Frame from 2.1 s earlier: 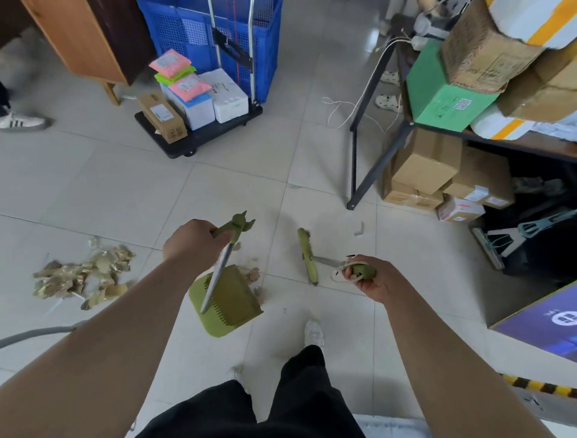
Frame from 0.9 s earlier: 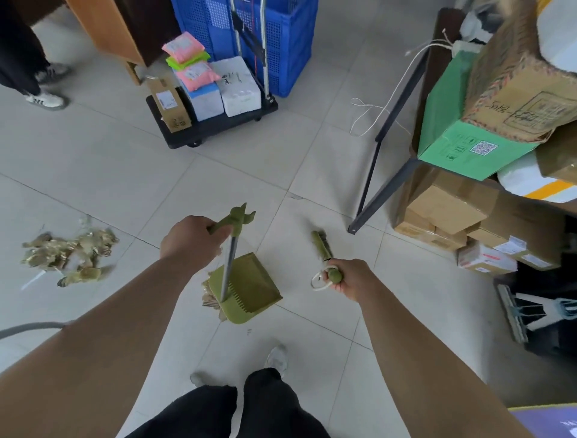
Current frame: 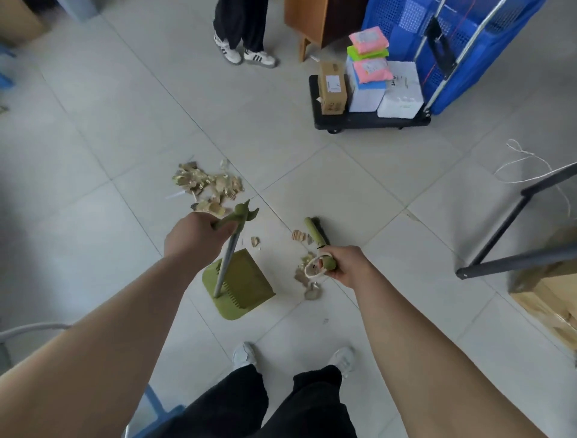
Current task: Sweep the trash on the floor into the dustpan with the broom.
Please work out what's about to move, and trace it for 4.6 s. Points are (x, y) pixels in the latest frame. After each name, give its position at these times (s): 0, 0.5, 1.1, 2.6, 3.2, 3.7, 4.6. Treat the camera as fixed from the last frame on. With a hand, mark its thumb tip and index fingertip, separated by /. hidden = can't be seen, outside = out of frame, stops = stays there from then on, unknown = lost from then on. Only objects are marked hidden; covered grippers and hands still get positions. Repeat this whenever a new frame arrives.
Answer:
green long-handled dustpan: (236, 283) (186, 300) (160, 321) (95, 294) (131, 208) (133, 172) (105, 142)
green broom with white cord loop: (321, 242) (327, 282) (267, 287) (166, 242) (200, 135) (218, 120) (197, 92)
pile of cardboard and tape scraps: (207, 187) (207, 187) (207, 187) (207, 187) (205, 169) stops
left hand: (231, 218)/(218, 241) (190, 238)/(172, 263) (144, 255)/(135, 277) (56, 233)/(57, 259) (88, 161)/(89, 182) (97, 127)/(93, 147) (89, 102)/(87, 118)
right hand: (317, 253)/(318, 253) (338, 296)/(336, 297) (271, 273)/(274, 266) (189, 216)/(186, 214) (230, 112)/(227, 109) (230, 100)/(227, 96) (205, 80)/(203, 75)

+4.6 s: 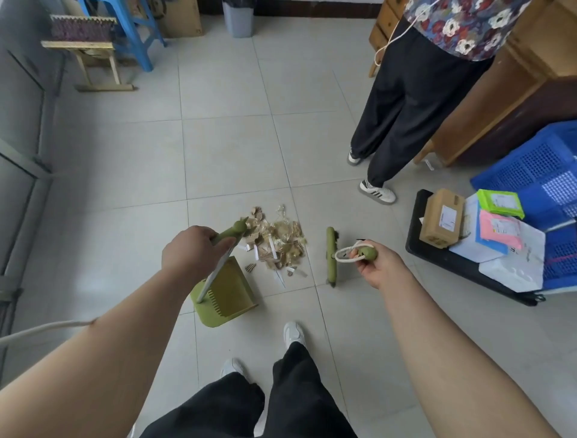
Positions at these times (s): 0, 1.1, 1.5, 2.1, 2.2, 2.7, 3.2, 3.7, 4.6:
green long-handled dustpan: (223, 292) (251, 275) (248, 262) (252, 270) (251, 270) (257, 274) (251, 284) (223, 313) (265, 281)
green broom with white cord loop: (341, 256) (294, 197) (291, 211) (302, 229) (308, 223) (321, 237) (310, 254) (329, 277) (324, 281)
pile of cardboard and tape scraps: (275, 240) (275, 240) (273, 238) (275, 256) (273, 257) (272, 262) (273, 275) (265, 281) (286, 272)
left hand: (229, 235)/(217, 252) (217, 243)/(215, 264) (211, 237)/(211, 260) (220, 238)/(218, 262) (223, 240)/(218, 266) (230, 241)/(224, 265) (224, 247)/(212, 271) (201, 266)/(187, 290) (258, 241)/(244, 260)
right hand: (355, 247)/(358, 245) (302, 204)/(304, 202) (323, 230)/(317, 231) (365, 229)/(347, 228) (371, 226)/(352, 220) (363, 254)/(356, 255) (377, 262)/(358, 258) (369, 308)/(362, 303) (363, 316)/(356, 312)

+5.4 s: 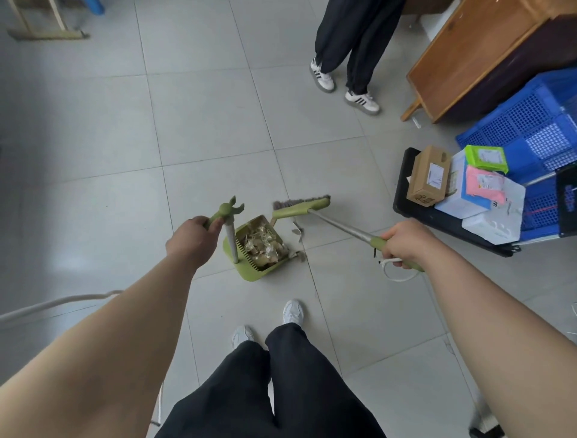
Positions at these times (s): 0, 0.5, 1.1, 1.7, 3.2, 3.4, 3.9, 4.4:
green long-handled dustpan: (251, 253) (255, 257) (247, 277) (255, 274) (256, 292) stops
green broom with white cord loop: (336, 224) (313, 261) (343, 272) (320, 269) (342, 268) (325, 281) (335, 289) (316, 302)
pile of cardboard and tape scraps: (264, 244) (266, 254) (261, 269) (267, 267) (270, 282) (272, 283) (272, 284) (269, 288)
left hand: (221, 215)/(208, 238) (231, 218)/(224, 237) (218, 232)/(203, 254) (222, 234)/(213, 253) (216, 257)/(205, 281) (221, 257)/(210, 280) (225, 261)/(205, 275) (231, 262)/(222, 271)
right hand: (387, 256)/(376, 251) (363, 296)/(355, 296) (380, 312)/(375, 307) (365, 290)/(364, 293) (374, 302)/(370, 298) (353, 312)/(351, 311) (390, 328)/(382, 326) (347, 328)/(346, 332)

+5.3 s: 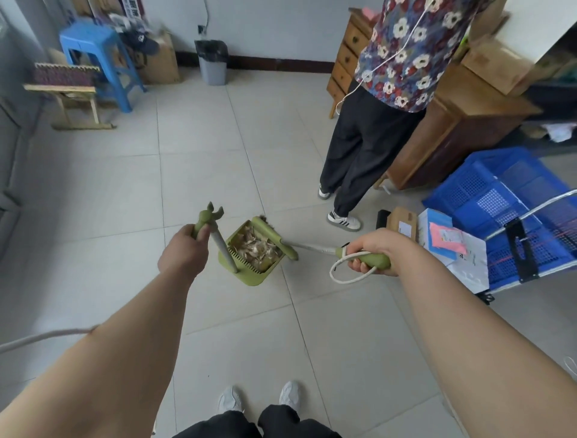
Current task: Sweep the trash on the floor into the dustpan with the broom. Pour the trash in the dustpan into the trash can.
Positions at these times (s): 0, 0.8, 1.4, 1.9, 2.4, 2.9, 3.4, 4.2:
green long-handled dustpan: (243, 258) (217, 204) (205, 171) (221, 113) (210, 75) (183, 18) outside outside
green broom with white cord loop: (311, 247) (290, 184) (281, 138) (283, 91) (259, 59) (229, 15) outside outside
pile of cardboard and tape scraps: (254, 248) (229, 191) (213, 159) (227, 102) (215, 66) (189, 11) outside outside
left hand: (204, 225)/(201, 239) (155, 167)/(156, 187) (140, 132)/(144, 154) (166, 73)/(169, 89) (162, 39)/(165, 55) outside outside outside
right hand: (349, 259)/(347, 261) (332, 197)/(329, 197) (318, 147)/(314, 147) (308, 98)/(305, 94) (280, 66)/(276, 62) (246, 24)/(243, 20) outside outside

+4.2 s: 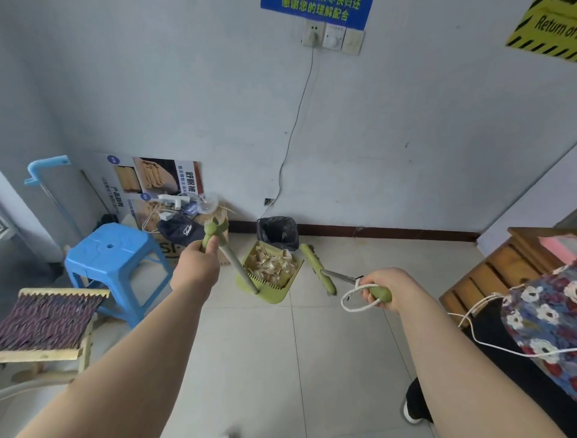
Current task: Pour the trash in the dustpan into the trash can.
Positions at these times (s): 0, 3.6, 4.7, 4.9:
green long-handled dustpan: (263, 278) (290, 195) (293, 192) (298, 189)
green broom with white cord loop: (338, 275) (323, 181) (334, 181) (338, 181)
pile of cardboard and tape scraps: (272, 266) (278, 200) (277, 240) (277, 240)
left hand: (212, 234)/(209, 245) (231, 211)/(233, 214) (232, 195)/(237, 193) (235, 194)/(241, 189)
right hand: (363, 290)/(358, 290) (340, 181)/(337, 179) (353, 181)/(350, 180) (356, 180)/(353, 179)

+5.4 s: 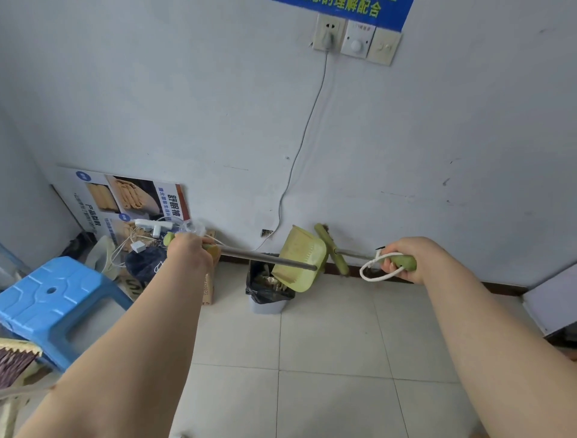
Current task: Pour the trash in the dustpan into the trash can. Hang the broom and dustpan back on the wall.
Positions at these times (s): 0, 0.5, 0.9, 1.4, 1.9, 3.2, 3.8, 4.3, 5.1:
green long-handled dustpan: (298, 260) (313, 266) (336, 238) (348, 211) (394, 194) (438, 153) (455, 142) (457, 141) (450, 151)
green broom with white cord loop: (354, 255) (383, 243) (394, 220) (412, 175) (445, 151) (483, 119) (487, 110) (489, 106) (480, 117)
left hand: (197, 238)/(203, 239) (283, 175)/(285, 194) (347, 172)/(344, 180) (392, 153)/(389, 163) (452, 163)/(426, 154) (482, 132)/(464, 126) (480, 129)/(462, 125) (480, 127)/(461, 124) (472, 133)/(454, 132)
right hand: (384, 260)/(380, 259) (423, 241)/(418, 243) (438, 207)/(437, 206) (463, 129)/(461, 133) (496, 93)/(490, 101) (535, 67)/(520, 72) (554, 37)/(552, 37) (552, 29)/(555, 26) (533, 45)/(537, 44)

